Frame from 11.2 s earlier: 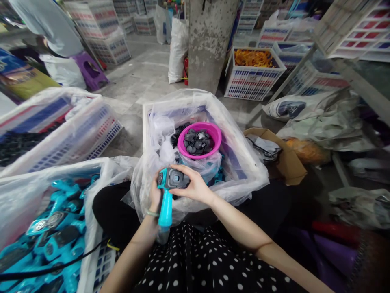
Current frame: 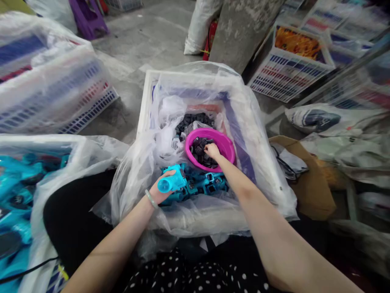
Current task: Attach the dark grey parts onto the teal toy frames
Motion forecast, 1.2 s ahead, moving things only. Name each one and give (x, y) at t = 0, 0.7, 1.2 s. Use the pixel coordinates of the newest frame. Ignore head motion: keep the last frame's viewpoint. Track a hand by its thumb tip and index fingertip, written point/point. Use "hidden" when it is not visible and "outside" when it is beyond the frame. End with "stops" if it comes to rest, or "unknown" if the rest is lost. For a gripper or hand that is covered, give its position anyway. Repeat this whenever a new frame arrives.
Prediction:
teal toy frame: (172, 181) (190, 223) (180, 253)
dark grey toy part: (205, 151) (191, 199) (193, 229)
left hand: (178, 170)/(175, 177) (197, 213)/(190, 184) (196, 249)/(188, 201)
right hand: (199, 144)/(199, 143) (190, 214)/(191, 183) (191, 260)/(188, 210)

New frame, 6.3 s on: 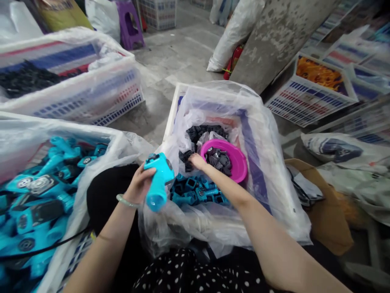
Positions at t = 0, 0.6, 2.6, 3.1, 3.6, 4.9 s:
teal toy frame: (159, 179) (200, 220) hidden hidden hidden hidden
teal toy frame: hidden hidden (184, 182) (194, 196) hidden (217, 220)
dark grey toy part: (188, 157) (205, 195) hidden hidden hidden hidden
dark grey toy part: hidden hidden hidden hidden (221, 155) (228, 189)
left hand: (154, 168)/(154, 161) (197, 213)/(198, 186) unknown
right hand: (183, 161)/(184, 159) (206, 191)/(199, 178) (185, 184)/(191, 179) (205, 166)/(206, 171) (221, 151)/(222, 156) (239, 175)/(231, 186)

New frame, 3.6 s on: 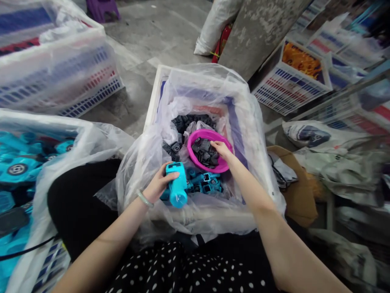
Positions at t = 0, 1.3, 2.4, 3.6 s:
teal toy frame: hidden (200, 213) (184, 225) (167, 218)
dark grey toy part: (207, 146) (211, 182) (191, 194) hidden
right hand: (207, 141)/(209, 146) (222, 167)/(215, 178) (187, 220)/(187, 182) (178, 214)/(170, 177)

